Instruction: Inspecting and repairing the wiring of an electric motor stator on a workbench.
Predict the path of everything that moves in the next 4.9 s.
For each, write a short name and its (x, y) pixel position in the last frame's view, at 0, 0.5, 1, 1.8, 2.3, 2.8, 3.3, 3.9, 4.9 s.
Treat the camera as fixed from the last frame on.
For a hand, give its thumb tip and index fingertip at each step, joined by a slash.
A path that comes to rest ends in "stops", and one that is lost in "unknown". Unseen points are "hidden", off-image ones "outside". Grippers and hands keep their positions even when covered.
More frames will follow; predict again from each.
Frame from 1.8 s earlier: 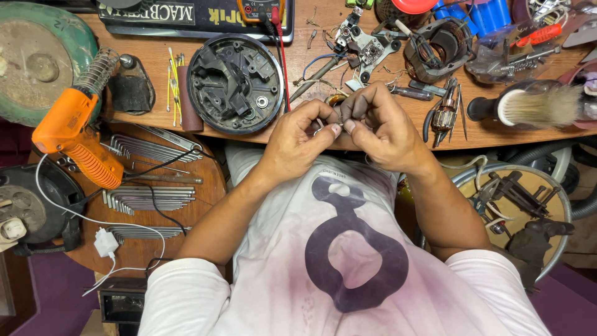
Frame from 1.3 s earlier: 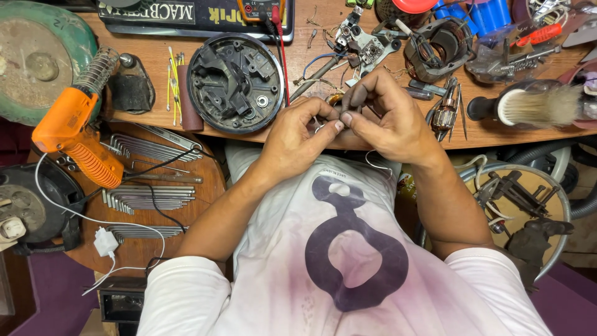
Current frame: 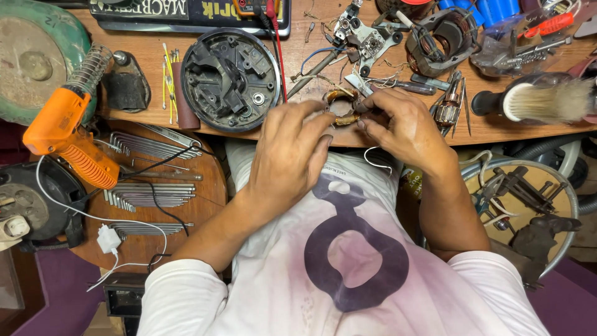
left hand: (328, 135)/(334, 116) (323, 150)/(321, 151) (336, 158)/(333, 155) (332, 136)/(335, 132) (337, 158)/(343, 144) (340, 148)/(342, 127) (335, 142)/(339, 123) (337, 151)/(335, 141) (335, 165)/(326, 152)
right hand: (364, 125)/(366, 109) (370, 114)/(369, 108) (368, 121)/(366, 113) (374, 105)/(375, 94) (388, 90)/(378, 82) (382, 95)/(367, 68) (389, 125)/(370, 114) (388, 117)/(373, 112) (353, 118)/(330, 43)

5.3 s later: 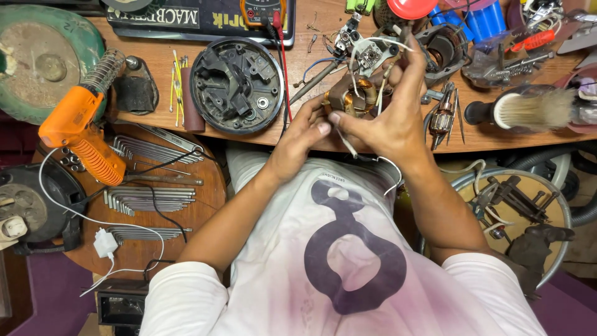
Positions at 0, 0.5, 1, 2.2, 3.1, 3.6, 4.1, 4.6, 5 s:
copper-wound motor stator with white lead wires: (353, 97) (341, 103) (333, 98) (331, 93) (329, 93) (328, 92) (328, 90) (332, 100) (335, 110)
left hand: (326, 128)/(329, 95) (321, 109)/(347, 102) (320, 100)/(339, 93) (328, 83)/(335, 88) (322, 82)/(337, 87) (317, 83)/(332, 87) (315, 90)/(333, 89) (318, 125)/(334, 81) (331, 137)/(330, 90)
right hand: (329, 116)/(408, 36) (350, 140)/(431, 66) (377, 170)/(373, 130) (355, 170)/(357, 143) (347, 162)/(351, 111) (351, 168)/(351, 133) (364, 153)/(373, 112) (412, 137)/(410, 115) (377, 159)/(376, 147)

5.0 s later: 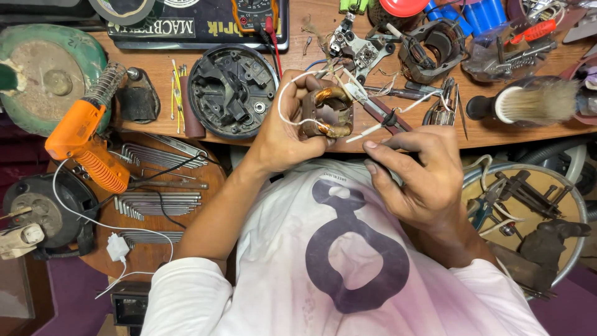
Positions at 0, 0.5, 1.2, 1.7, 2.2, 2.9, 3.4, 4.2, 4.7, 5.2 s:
copper-wound motor stator with white lead wires: (327, 111) (325, 109) (329, 99) (329, 96) (329, 99) (311, 113) (310, 109) stops
left hand: (325, 138)/(322, 91) (321, 134)/(310, 89) (329, 118)/(312, 95) (326, 120)/(310, 87) (324, 121)/(311, 80) (296, 111)/(330, 92) (299, 103)/(324, 92) (312, 96)/(328, 92) (314, 99)/(328, 95) (310, 98)/(326, 89)
right hand: (370, 159)/(368, 146) (366, 155)/(372, 134) (361, 163)/(368, 127) (363, 161)/(371, 126) (364, 159)/(373, 125) (370, 150)/(358, 131) (350, 159)/(342, 132) (346, 159)/(344, 121) (333, 177)/(330, 153) (355, 162)/(357, 142)

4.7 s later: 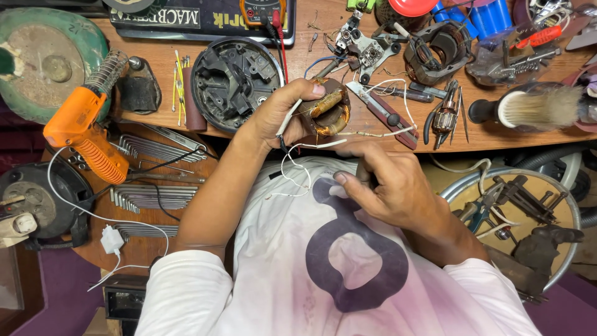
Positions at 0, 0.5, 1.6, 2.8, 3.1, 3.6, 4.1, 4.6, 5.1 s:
copper-wound motor stator with white lead wires: (324, 108) (322, 105) (333, 103) (340, 100) (337, 98) stops
left hand: (322, 95)/(335, 92) (318, 94)/(334, 86) (334, 133)/(325, 82) (339, 118)/(321, 101) (336, 116)/(320, 97) (341, 121)/(317, 96) (336, 124)/(310, 84) (337, 118)/(310, 75) (346, 116)/(319, 81)
right hand: (339, 175)/(337, 151) (362, 160)/(365, 140) (417, 131)/(416, 120) (377, 148)/(374, 129) (371, 153)/(368, 140) (381, 143)/(380, 112) (356, 154)/(363, 114) (360, 148)/(357, 138) (368, 126)/(375, 106)

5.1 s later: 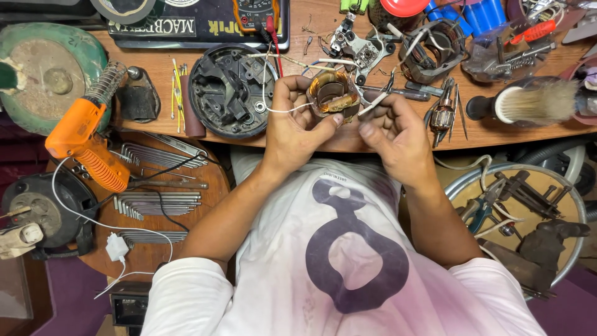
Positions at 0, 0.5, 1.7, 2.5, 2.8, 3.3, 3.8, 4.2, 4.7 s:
copper-wound motor stator with white lead wires: (333, 96) (342, 107) (341, 111) (340, 114) (340, 115) (340, 115) (340, 115) (340, 115) (332, 116)
left hand: (342, 118)/(314, 84) (340, 116)/(323, 94) (345, 132)/(331, 96) (340, 138)/(326, 99) (318, 159)/(307, 119) (326, 102)/(326, 88) (310, 96)/(322, 92) (296, 100)/(311, 87) (285, 86)/(299, 78)
right hand: (365, 126)/(371, 107) (389, 94)/(392, 94) (348, 125)/(346, 109) (353, 127)/(350, 122) (367, 130)/(361, 123) (381, 94)/(382, 87) (357, 101)/(354, 87) (356, 98)/(352, 77) (328, 104)/(333, 90)

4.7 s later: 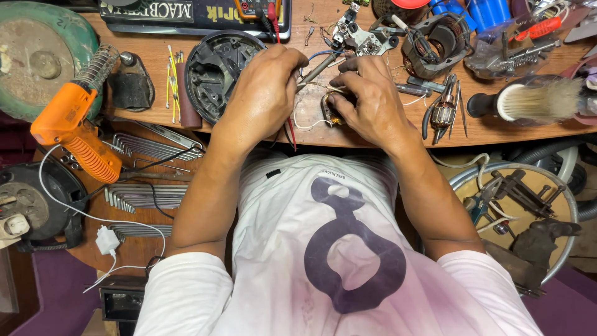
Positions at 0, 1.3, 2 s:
copper-wound motor stator with white lead wires: (335, 108) (341, 102) (344, 101)
left hand: (289, 75)/(304, 68) (324, 109)/(343, 76) (386, 140)/(409, 121)
right hand: (331, 95)/(337, 81) (412, 123)/(411, 118) (480, 136)/(479, 117)

